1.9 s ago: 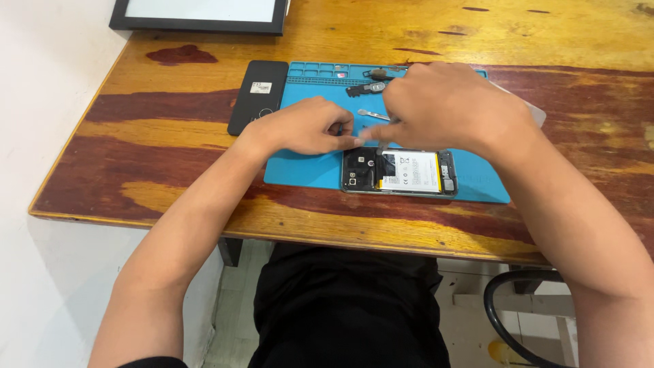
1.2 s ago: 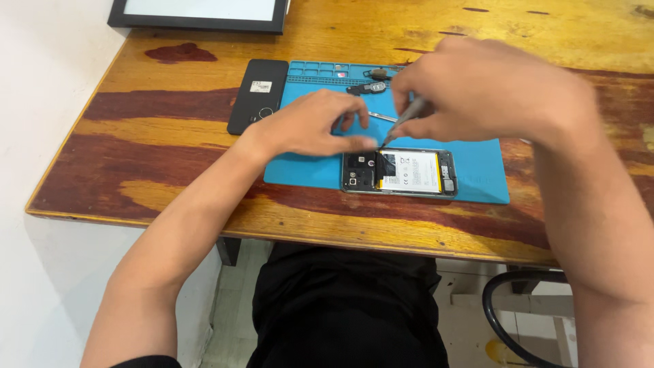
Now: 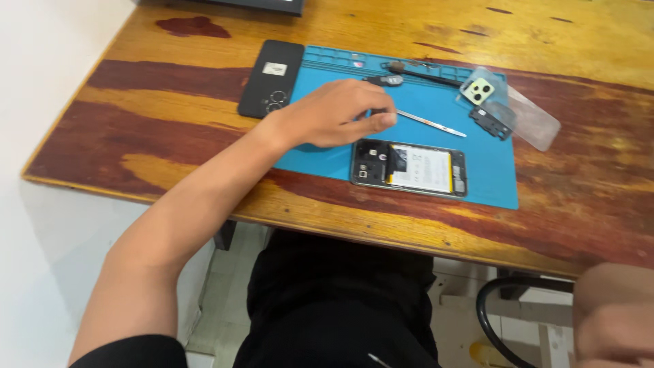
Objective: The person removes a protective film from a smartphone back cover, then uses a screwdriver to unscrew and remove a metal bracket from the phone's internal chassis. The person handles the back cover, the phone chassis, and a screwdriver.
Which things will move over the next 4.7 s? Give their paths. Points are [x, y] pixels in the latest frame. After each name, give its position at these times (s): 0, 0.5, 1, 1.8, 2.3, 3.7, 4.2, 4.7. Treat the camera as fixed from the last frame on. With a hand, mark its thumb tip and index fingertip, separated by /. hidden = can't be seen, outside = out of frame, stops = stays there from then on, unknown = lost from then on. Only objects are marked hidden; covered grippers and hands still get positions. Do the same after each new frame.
opened smartphone chassis with battery: [409, 168] [409, 168] [409, 168] [411, 173] [415, 172] [397, 124] stops
silver precision screwdriver: [379, 361] [393, 357] [392, 360] [400, 359] [400, 345] [597, 73] [608, 47] [629, 37]
left hand: [396, 119]/[384, 124] [393, 158]/[382, 134] [386, 206]/[400, 139] [394, 205]/[408, 138] [390, 198]/[406, 140] [382, 104]/[384, 96] [390, 160]/[384, 101] [404, 157]/[396, 117]
right hand: outside outside outside outside outside/[535, 362] [559, 35]/[542, 52] [576, 6]/[552, 26] outside/[577, 21]

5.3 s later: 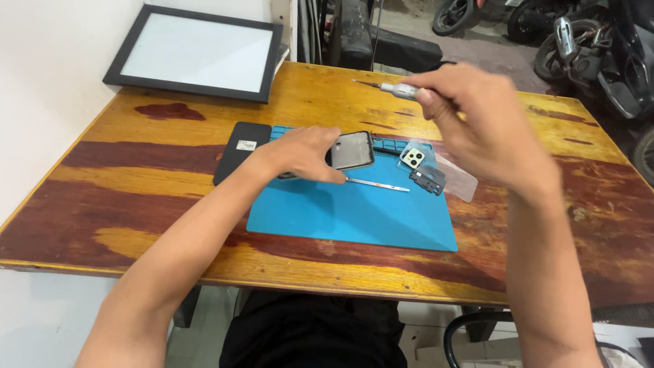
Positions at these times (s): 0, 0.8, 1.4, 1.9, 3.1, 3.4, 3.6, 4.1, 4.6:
opened smartphone chassis with battery: [332, 153] [336, 157] [314, 139] [309, 141] [304, 134] [301, 136] [298, 136] stops
silver precision screwdriver: [407, 92] [389, 121] [380, 136] [372, 167] [393, 159] [370, 161] [364, 164] [353, 165] [351, 173]
thin metal pry tool: [374, 184] [374, 184] [374, 184] [374, 184] [403, 174] hidden hidden hidden hidden
left hand: [340, 182]/[332, 146] [342, 183]/[338, 147] [299, 140]/[327, 133] [301, 129]/[337, 120] [308, 117]/[315, 117] [300, 118]/[311, 118] [294, 116]/[308, 117] [292, 116]/[308, 116] [281, 125]/[337, 103]
right hand: [415, 99]/[409, 81] [368, 134]/[386, 131] [365, 151]/[382, 152] [381, 184]/[380, 174] [385, 169]/[394, 161] [364, 167]/[372, 159] [355, 169]/[363, 162] [347, 169]/[354, 165] [345, 178]/[353, 171]

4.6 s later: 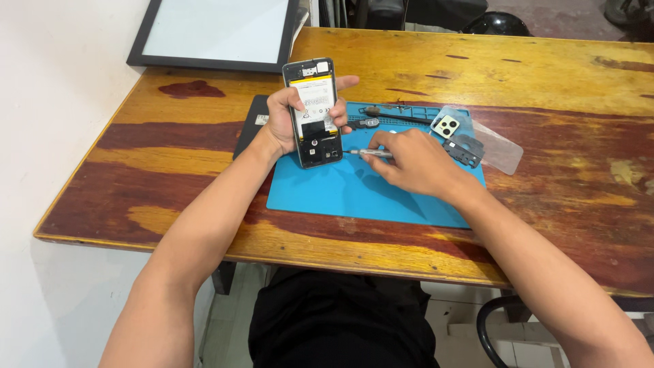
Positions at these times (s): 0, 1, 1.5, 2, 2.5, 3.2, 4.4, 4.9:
silver precision screwdriver: [373, 153] [357, 169] [360, 171] [354, 165] [358, 167] [354, 167] hidden [386, 145]
left hand: [297, 106]/[357, 78] [310, 104]/[342, 94] [315, 103]/[337, 91] [318, 98]/[338, 91] [323, 101]/[339, 93] [324, 101]/[340, 94] [334, 81]/[339, 94] [313, 110]/[344, 99]
right hand: [366, 159]/[375, 152] [348, 174]/[362, 175] [347, 171]/[367, 181] [346, 171]/[367, 171] [344, 175]/[363, 166] [349, 175]/[365, 163] [413, 171]/[379, 155] [380, 153]/[381, 142]

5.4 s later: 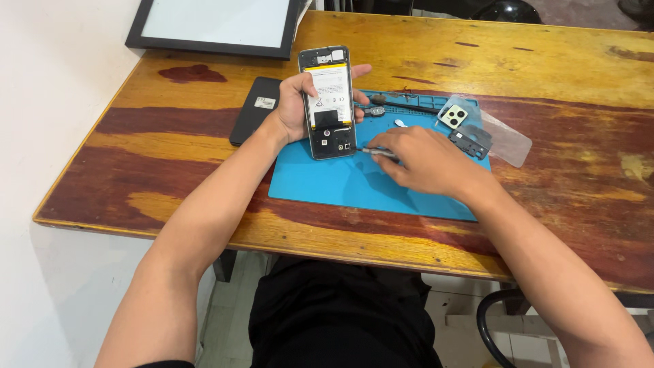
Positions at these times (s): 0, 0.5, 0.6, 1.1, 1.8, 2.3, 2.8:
opened smartphone chassis with battery: [328, 102] [328, 102] [329, 102] [310, 143] [314, 146] stops
silver precision screwdriver: [381, 152] [380, 156] [381, 155] [393, 131] [395, 141] [400, 138] [395, 146]
left hand: [314, 88]/[368, 67] [316, 85]/[364, 74] [317, 84]/[363, 75] [324, 133]/[342, 152] [333, 135]/[345, 152] stops
right hand: [377, 160]/[369, 149] [377, 163]/[371, 152] [378, 162]/[372, 151] [379, 133]/[380, 122] [393, 148]/[392, 140] [395, 144]/[396, 134] [390, 155]/[391, 143]

